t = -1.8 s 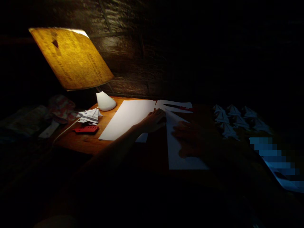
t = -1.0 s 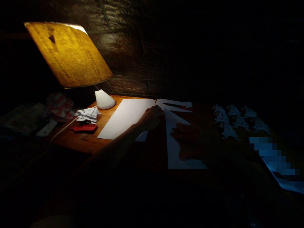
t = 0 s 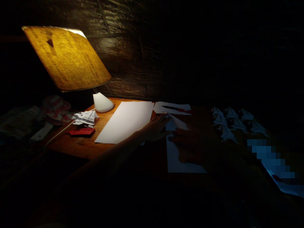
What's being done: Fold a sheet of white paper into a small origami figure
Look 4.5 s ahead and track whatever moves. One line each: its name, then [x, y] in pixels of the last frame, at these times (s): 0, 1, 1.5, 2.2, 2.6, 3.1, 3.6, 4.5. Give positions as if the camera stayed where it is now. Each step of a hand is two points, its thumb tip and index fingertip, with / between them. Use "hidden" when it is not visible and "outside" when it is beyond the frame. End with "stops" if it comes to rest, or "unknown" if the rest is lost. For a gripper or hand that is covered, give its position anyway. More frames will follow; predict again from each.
right hand: [181, 161]/[171, 140] [182, 172]/[169, 140] [183, 170]/[170, 140] stops

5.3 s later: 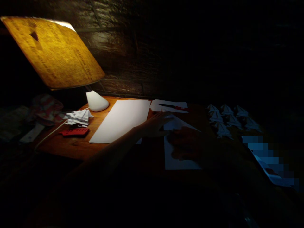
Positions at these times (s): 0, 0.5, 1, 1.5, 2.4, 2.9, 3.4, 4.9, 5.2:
left hand: [168, 133]/[175, 119] [168, 140]/[179, 125] [168, 140]/[179, 131] [168, 139]/[178, 131] [168, 139]/[178, 131] [169, 139]/[178, 132] [169, 139]/[178, 132] [167, 138]/[178, 131] [164, 139]/[173, 130]

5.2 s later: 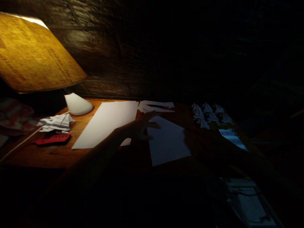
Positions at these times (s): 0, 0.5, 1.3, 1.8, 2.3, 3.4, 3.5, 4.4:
white paper sheet with a diagonal fold: [169, 140] [167, 138] [166, 136] [165, 130] [161, 107] [162, 134] [161, 135] [165, 135]
left hand: [153, 138]/[161, 129] [150, 138]/[157, 128] [146, 139]/[154, 112] [146, 113]/[145, 113] [137, 103]/[133, 103] [149, 120]/[160, 120] [157, 129]/[164, 124] [163, 141]/[169, 133]
right hand: [194, 152]/[189, 132] [184, 136]/[186, 132] [182, 128]/[180, 123] [187, 116]/[184, 115] [191, 107]/[193, 105] [184, 123]/[180, 122] [184, 126]/[179, 123] [180, 123]/[178, 116]

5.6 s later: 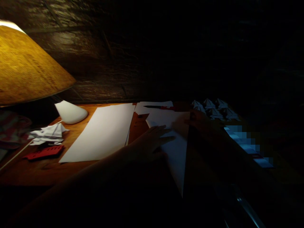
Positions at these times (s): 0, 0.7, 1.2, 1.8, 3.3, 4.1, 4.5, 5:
white paper sheet with a diagonal fold: [173, 138] [174, 138] [174, 138] [174, 139] [175, 134] [174, 123] stops
left hand: [168, 157]/[176, 139] [167, 165]/[174, 138] [166, 167]/[176, 142] [167, 166]/[176, 142] [166, 155]/[172, 135] [145, 116]/[145, 118] [149, 118]/[149, 115] [148, 117]/[148, 117]
right hand: [181, 120]/[185, 114] [181, 128]/[180, 112] [182, 129]/[179, 115] [181, 128]/[180, 115] [183, 126]/[185, 126] [180, 119]/[180, 116] [181, 116]/[181, 116] [180, 119]/[181, 118]

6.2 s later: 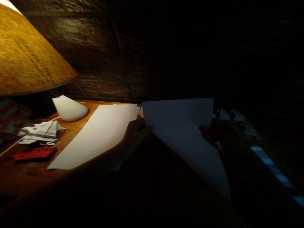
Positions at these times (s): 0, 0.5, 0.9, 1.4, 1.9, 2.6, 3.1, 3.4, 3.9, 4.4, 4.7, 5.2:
white paper sheet with a diagonal fold: [188, 133] [185, 132] [184, 131] [189, 137] [192, 144] [197, 156] [190, 160] [188, 162] [188, 161] [186, 168] stops
left hand: [156, 128]/[156, 125] [152, 125]/[153, 123] [151, 124]/[152, 123] [151, 124]/[152, 125] [149, 126]/[152, 126] [148, 114]/[160, 122] [164, 155]/[169, 134] [159, 156]/[166, 146] [159, 157]/[167, 153] [162, 157]/[166, 156] [165, 163]/[170, 156] [173, 176]/[173, 152]
right hand: [200, 127]/[203, 130] [200, 126]/[200, 126] [201, 127]/[202, 126] [206, 126]/[211, 131] [209, 125]/[206, 127] [197, 133]/[195, 136] [194, 138]/[187, 139] [195, 138]/[187, 140] [193, 135]/[187, 136] [181, 160]/[169, 144] [181, 162]/[172, 149] [175, 172]/[166, 145]

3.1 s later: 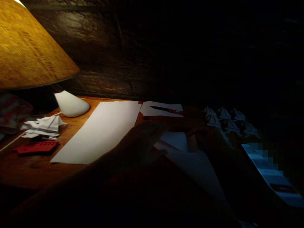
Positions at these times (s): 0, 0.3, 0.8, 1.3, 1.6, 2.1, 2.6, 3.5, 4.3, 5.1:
white paper sheet with a diagonal fold: [190, 157] [188, 159] [189, 157] [186, 164] [187, 165] [185, 164] [185, 162] [183, 163] [186, 160] [189, 160]
left hand: [165, 151]/[170, 130] [159, 152]/[167, 143] [160, 154]/[167, 150] [162, 153]/[167, 153] [166, 159]/[170, 153] [173, 172]/[174, 149] [171, 179]/[171, 147] [170, 185]/[162, 148] [166, 176]/[159, 149] [145, 162]/[151, 142]
right hand: [194, 136]/[187, 136] [195, 136]/[187, 137] [194, 133]/[187, 133] [182, 156]/[170, 141] [181, 159]/[172, 145] [175, 168]/[167, 142] [175, 162]/[167, 143] [177, 166]/[167, 142] [183, 157]/[180, 136] [194, 148]/[192, 135]

